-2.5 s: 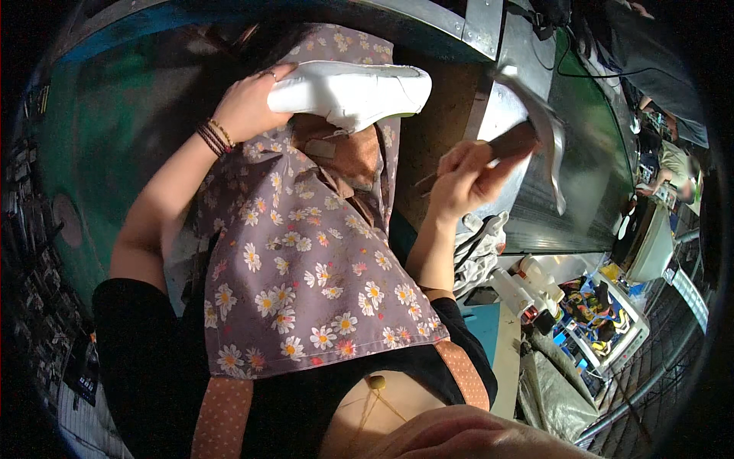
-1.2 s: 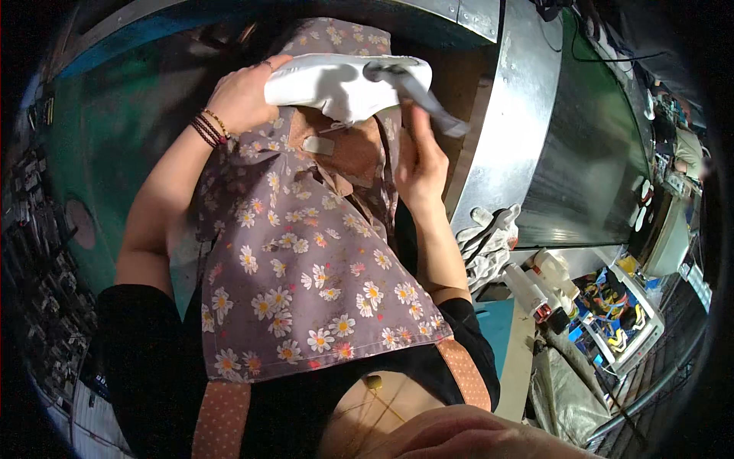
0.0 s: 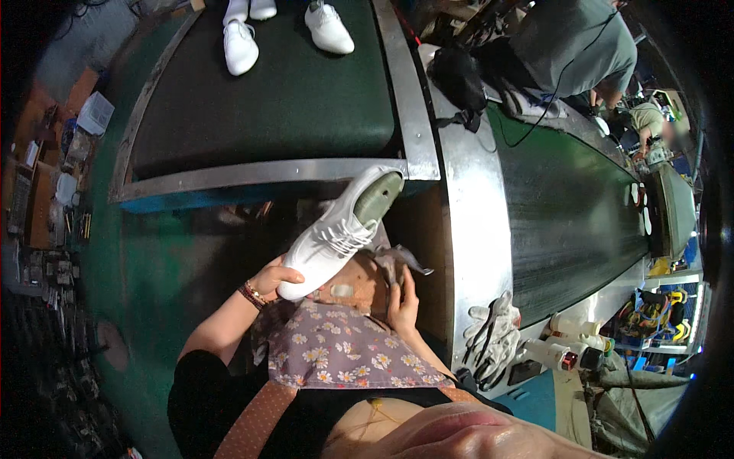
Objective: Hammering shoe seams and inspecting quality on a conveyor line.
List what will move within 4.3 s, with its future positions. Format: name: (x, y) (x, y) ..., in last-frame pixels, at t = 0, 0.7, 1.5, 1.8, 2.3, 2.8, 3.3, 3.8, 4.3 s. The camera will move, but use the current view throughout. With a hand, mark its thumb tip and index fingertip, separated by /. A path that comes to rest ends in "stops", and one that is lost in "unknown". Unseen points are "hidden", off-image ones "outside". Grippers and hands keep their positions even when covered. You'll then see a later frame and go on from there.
metal shoe hammer with wooden handle: (396, 260) (371, 272) (367, 271) (362, 268) (362, 263) (361, 268) (374, 297) (503, 320) (424, 284)
white lace-up shoe: (341, 233) (280, 48) (209, 39) (209, 39) (209, 39) (209, 39) (209, 39) hidden hidden
white lace-up shoe: (329, 29) (329, 29) (326, 15) (313, 14) (282, 124) (248, 211) (324, 278) (333, 282) (336, 280)
left hand: (300, 281)/(320, 256) (263, 78)/(276, 83) (343, 48)/(330, 23) (308, 38)/(304, 36) (256, 162)/(267, 140) (217, 238)/(247, 183) (313, 299)/(302, 264) (324, 309)/(303, 251) (323, 314)/(310, 250)
right hand: (395, 286)/(405, 267) (376, 299)/(381, 282) (373, 293)/(377, 283) (367, 292)/(370, 283) (364, 288)/(369, 276) (364, 293)/(369, 280) (375, 324)/(378, 307) (474, 343)/(457, 348) (401, 329)/(414, 303)

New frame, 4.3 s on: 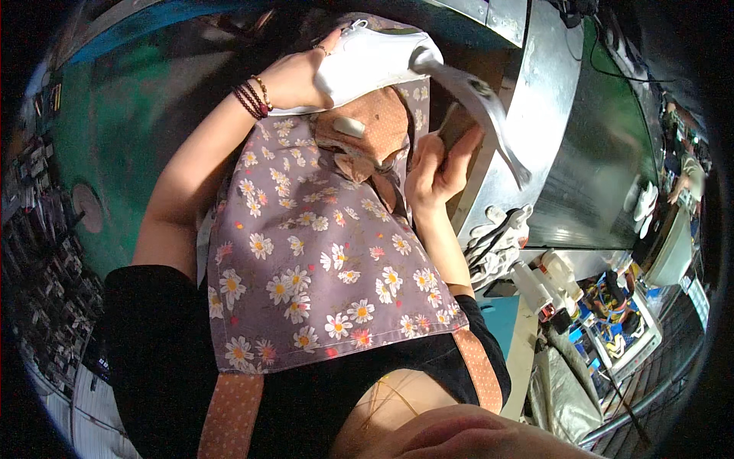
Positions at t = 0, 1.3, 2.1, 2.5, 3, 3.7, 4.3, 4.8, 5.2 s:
metal shoe hammer with wooden handle: (470, 103) (371, 112) (522, 125) (439, 68) (376, 77) (440, 80) (481, 96) (481, 79) (422, 110)
white lace-up shoe: (361, 65) (380, 70) (401, 84) (394, 82) (407, 82) (398, 81) (399, 81) (380, 79) (362, 73)
left hand: (331, 106)/(335, 32) (318, 113)/(350, 46) (342, 96)/(365, 61) (349, 101)/(371, 58) (350, 97)/(362, 65) (344, 92)/(364, 58) (342, 90)/(360, 58) (342, 93)/(350, 69) (283, 102)/(309, 83)
right hand: (425, 147)/(452, 119) (374, 150)/(376, 129) (474, 154)/(525, 146) (422, 116)/(434, 80) (386, 125)/(381, 88) (430, 121)/(442, 92) (457, 129)/(483, 107) (463, 110)/(482, 87) (405, 134)/(420, 119)

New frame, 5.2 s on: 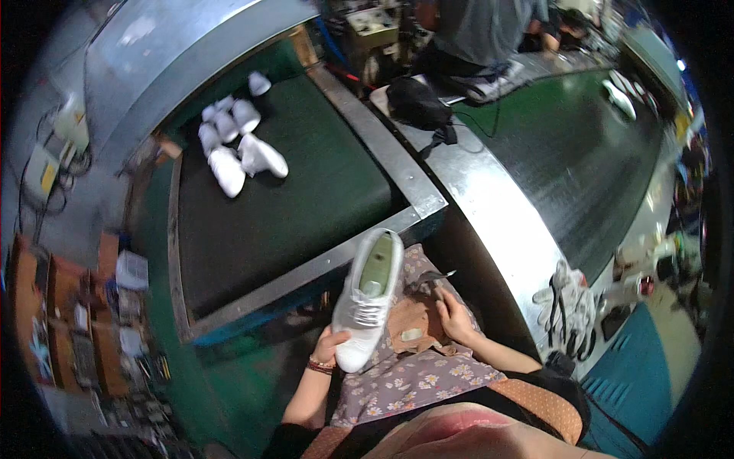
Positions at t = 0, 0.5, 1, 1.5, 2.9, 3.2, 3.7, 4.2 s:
metal shoe hammer with wooden handle: (436, 281) (415, 292) (415, 295) (414, 303) (414, 291) (418, 292) (447, 297) (523, 241)
white lace-up shoe: (368, 298) (232, 255) (204, 223) (185, 216) (206, 207) stops
white lace-up shoe: (263, 156) (263, 156) (263, 156) (263, 156) (292, 263) (339, 296) (411, 297) (412, 296)
left hand: (349, 336)/(359, 317) (236, 277)/(242, 271) (208, 243)/(216, 243) (191, 230)/(181, 238) (289, 306)/(288, 272) (315, 323)/(318, 291) (398, 330)/(365, 283) (411, 335)/(382, 281)
right hand: (439, 304)/(441, 287) (423, 305)/(425, 295) (425, 312)/(429, 308) (424, 313)/(431, 311) (421, 306)/(425, 302) (428, 308)/(431, 305) (453, 322)/(451, 313) (509, 286)/(525, 250)

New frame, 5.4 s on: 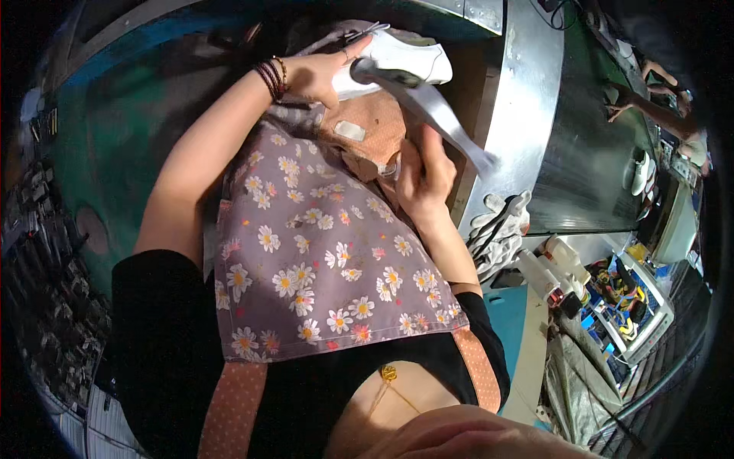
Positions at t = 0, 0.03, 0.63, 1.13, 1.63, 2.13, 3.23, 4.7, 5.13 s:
metal shoe hammer with wooden handle: (422, 101) (423, 99) (447, 95) (483, 125) (546, 118) (384, 86) (452, 90) (379, 103) (383, 107)
white lace-up shoe: (388, 60) (389, 59) (383, 66) (376, 85) (390, 85) (395, 84) (394, 84) hidden hidden
left hand: (329, 103)/(370, 37) (328, 104)/(367, 36) (319, 102)/(367, 43) (319, 101)/(358, 50) (327, 102)/(352, 59) (333, 100)/(353, 58) (325, 91)/(353, 51) outside unknown
right hand: (406, 145)/(417, 115) (410, 147)/(428, 118) (433, 137)/(448, 107) (450, 152)/(478, 136) (490, 139)/(544, 130) (398, 132)/(399, 97) (448, 123)/(454, 99) (381, 129)/(394, 111) (380, 137)/(389, 123)

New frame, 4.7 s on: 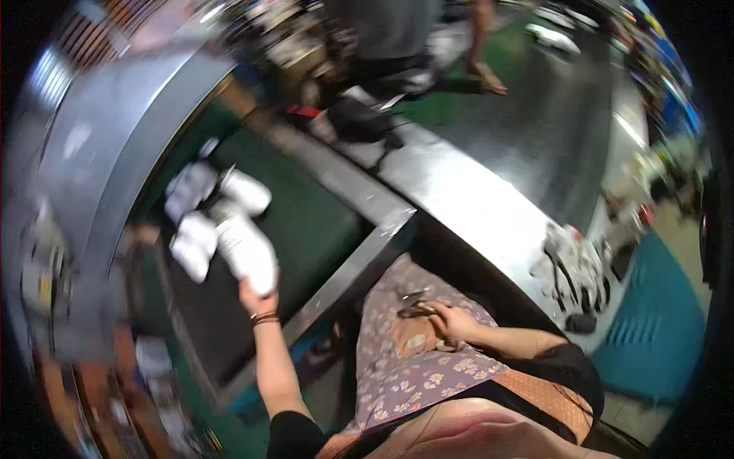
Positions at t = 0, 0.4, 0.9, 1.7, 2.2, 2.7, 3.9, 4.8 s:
metal shoe hammer with wooden handle: (417, 309) (420, 309) (421, 315) (426, 303) (430, 306) (438, 303) (445, 268) (429, 345)
white lace-up shoe: (244, 247) (195, 227) (195, 227) (195, 227) (195, 227) (195, 227) hidden hidden
white lace-up shoe: (245, 190) (245, 190) (218, 187) (228, 267) (188, 409) (291, 418) (384, 335) (392, 330)
left hand: (251, 281)/(259, 268) (265, 232)/(244, 224) (251, 221)/(237, 204) (274, 298)/(255, 280) (256, 373)/(250, 339) (338, 373)/(323, 343) (409, 356)/(368, 316) (412, 362)/(377, 316)
right hand: (433, 319)/(430, 303) (434, 324)/(434, 311) (437, 329)/(436, 318) (441, 321)/(440, 315) (442, 324)/(438, 316) (450, 319)/(449, 318) (471, 319)/(454, 294) (463, 354)/(446, 349)

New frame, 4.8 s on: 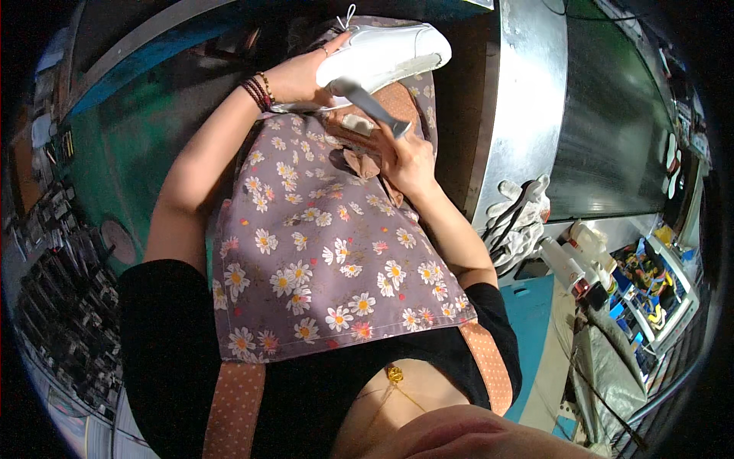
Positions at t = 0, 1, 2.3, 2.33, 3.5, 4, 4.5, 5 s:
metal shoe hammer with wooden handle: (367, 106) (433, 76) (410, 43) (407, 40) (518, 69) (474, 64) (438, 46) (415, 64)
white lace-up shoe: (373, 62) (375, 61) (387, 69) (384, 69) (390, 62) (386, 63) (377, 57) (387, 68)
left hand: (335, 105)/(348, 35) (351, 92)/(350, 31) (343, 80)/(354, 47) (344, 81)/(357, 46) (339, 76)/(351, 41) (337, 79)/(344, 47) (338, 77)/(350, 45) (344, 86)/(356, 55)
right hand: (385, 143)/(378, 124) (431, 109)/(434, 83) (415, 93)/(415, 57) (418, 92)/(421, 56) (486, 111)/(511, 88) (470, 107)/(481, 78) (431, 93)/(438, 60) (404, 108)/(418, 78)

